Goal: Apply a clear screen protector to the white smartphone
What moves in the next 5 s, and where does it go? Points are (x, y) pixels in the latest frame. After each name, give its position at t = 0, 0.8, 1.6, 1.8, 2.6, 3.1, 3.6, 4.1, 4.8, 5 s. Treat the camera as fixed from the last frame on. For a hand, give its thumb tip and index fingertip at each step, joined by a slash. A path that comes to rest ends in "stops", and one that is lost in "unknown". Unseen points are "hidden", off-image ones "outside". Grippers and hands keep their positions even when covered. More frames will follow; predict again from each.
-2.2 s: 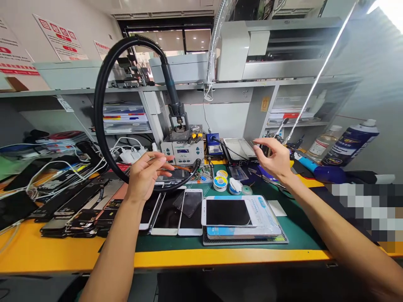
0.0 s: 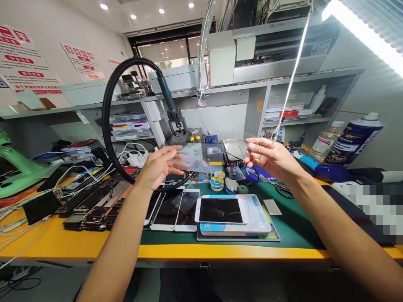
clear glass screen protector: (192, 158) (202, 168) (203, 168) (204, 168) (205, 168) (207, 168) stops
clear plastic film: (230, 151) (215, 165) stops
left hand: (177, 153)/(182, 149) (185, 162)/(193, 158) (187, 163)/(195, 161) (187, 163)/(195, 161) (188, 164)/(195, 161) (188, 165)/(196, 161) (193, 169)/(196, 162) stops
right hand: (248, 147)/(245, 142) (229, 164)/(229, 163) (228, 164)/(229, 163) (228, 164)/(229, 164) (226, 163)/(228, 164) (227, 164)/(228, 164) (227, 164)/(229, 164) (227, 165)/(228, 165) (226, 167)/(229, 166) (227, 164)/(230, 170)

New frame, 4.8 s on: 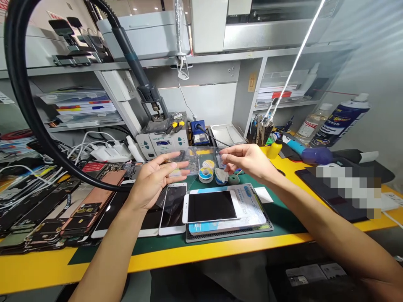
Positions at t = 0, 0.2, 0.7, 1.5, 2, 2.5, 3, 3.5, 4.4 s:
clear glass screen protector: (196, 160) (196, 160) (193, 161) (194, 158) (192, 159) (188, 160) (186, 151) (188, 160) (192, 166)
left hand: (180, 164)/(180, 155) (180, 163)/(179, 154) (179, 163)/(177, 154) (176, 162)/(174, 152) (177, 163)/(173, 154) (176, 161)/(174, 153) (171, 158)/(179, 152) (169, 156)/(177, 155) (173, 162)/(181, 157)
right hand: (218, 158)/(220, 156) (219, 154)/(222, 161) (226, 144)/(228, 157) (230, 158)/(230, 158) (226, 158)/(226, 159) (223, 158)/(229, 156) (220, 159)/(222, 156) (225, 156)/(224, 151) (223, 162)/(222, 157)

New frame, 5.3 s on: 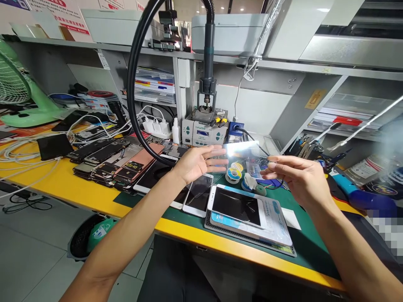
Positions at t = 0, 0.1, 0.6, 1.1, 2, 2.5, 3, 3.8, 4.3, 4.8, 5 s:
clear glass screen protector: (233, 157) (234, 157) (232, 159) (233, 162) (238, 162) (238, 162) (239, 162) (239, 162) (240, 159) (239, 158) (243, 159)
clear plastic film: (246, 159) (246, 159) (245, 160) (245, 162) (247, 162) (248, 163) (247, 163) (248, 162) (249, 159) (249, 159) (256, 160)
left hand: (213, 147)/(222, 147) (214, 147)/(223, 147) (215, 149)/(224, 149) (215, 150)/(225, 150) (214, 149)/(225, 151) (214, 150)/(225, 150) (215, 150)/(225, 150) (221, 160)/(227, 151) (222, 157)/(226, 149) (225, 154)/(224, 146) (226, 153)/(224, 146)
right hand: (269, 165)/(270, 160) (268, 165)/(269, 160) (267, 167)/(268, 161) (267, 166)/(269, 161) (266, 167)/(268, 161) (266, 166)/(268, 161) (267, 167)/(268, 161) (266, 166)/(267, 162) (264, 163)/(263, 161) (274, 164)/(265, 163) (288, 161)/(277, 159)

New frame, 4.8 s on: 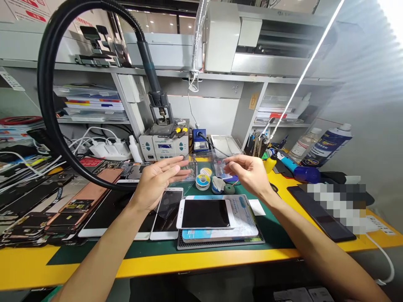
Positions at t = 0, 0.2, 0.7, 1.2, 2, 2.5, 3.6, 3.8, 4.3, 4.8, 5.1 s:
clear glass screen protector: (199, 166) (202, 167) (203, 169) (211, 180) (207, 181) (206, 175) (201, 173) (200, 172) (199, 171) (195, 159) (209, 165)
clear plastic film: (208, 164) (214, 165) (211, 168) (216, 180) (212, 182) (210, 176) (205, 173) (204, 172) (203, 171) (200, 158) (213, 164)
left hand: (183, 167)/(184, 158) (183, 165)/(183, 157) (181, 167)/(182, 158) (193, 175)/(193, 166) (192, 171)/(190, 166) (188, 169)/(184, 164) (183, 167)/(179, 160) (183, 166)/(178, 160) (181, 164)/(178, 160) (192, 168)/(194, 168) (200, 177)/(204, 181)
right hand: (230, 164)/(223, 165) (239, 159)/(232, 160) (239, 147)/(218, 159) (232, 151)/(199, 168) (234, 149)/(204, 168) (234, 149)/(208, 165) (229, 156)/(221, 162) (229, 158)/(222, 163) (221, 169)/(220, 165) (220, 166)/(204, 164) (210, 171)/(199, 175)

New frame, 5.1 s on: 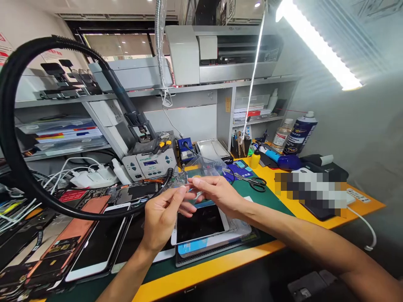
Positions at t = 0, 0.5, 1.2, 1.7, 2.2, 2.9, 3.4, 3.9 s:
clear glass screen protector: (192, 174) (190, 172) (193, 185) (193, 197) (186, 195) (128, 160) (132, 176) (137, 175)
clear plastic film: (196, 173) (194, 169) (197, 183) (200, 193) (200, 189) (187, 188) (172, 189) (176, 181)
left hand: (185, 189)/(191, 191) (181, 186)/(186, 190) (186, 190)/(191, 196) (184, 193)/(185, 205) (179, 191)/(180, 199) (108, 174)/(113, 170) (113, 174)/(120, 169) (118, 175)/(128, 170)
right hand: (192, 181)/(185, 186) (208, 159)/(206, 164) (200, 176)/(204, 178) (203, 177)/(203, 176) (213, 188)/(213, 191) (196, 186)/(199, 186) (173, 195)/(176, 182) (181, 178)/(185, 175)

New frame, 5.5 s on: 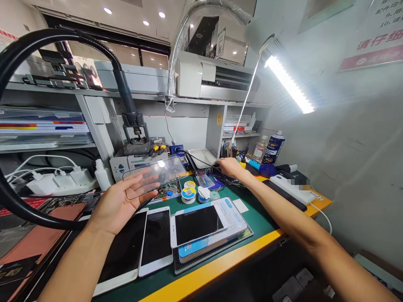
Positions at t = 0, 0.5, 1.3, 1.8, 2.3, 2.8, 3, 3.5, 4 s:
clear glass screen protector: (156, 175) (155, 176) (153, 177) (153, 176) (156, 179) (172, 194) (179, 199) (208, 155) (201, 157)
left hand: (143, 181)/(149, 170) (143, 181)/(150, 170) (141, 179)/(148, 170) (141, 179)/(148, 170) (141, 180)/(149, 171) (160, 189)/(170, 181) (164, 183)/(176, 181) (146, 173)/(159, 174) (145, 174)/(155, 175)
right hand: (217, 170)/(217, 164) (219, 163)/(221, 160) (216, 146)/(217, 148) unknown

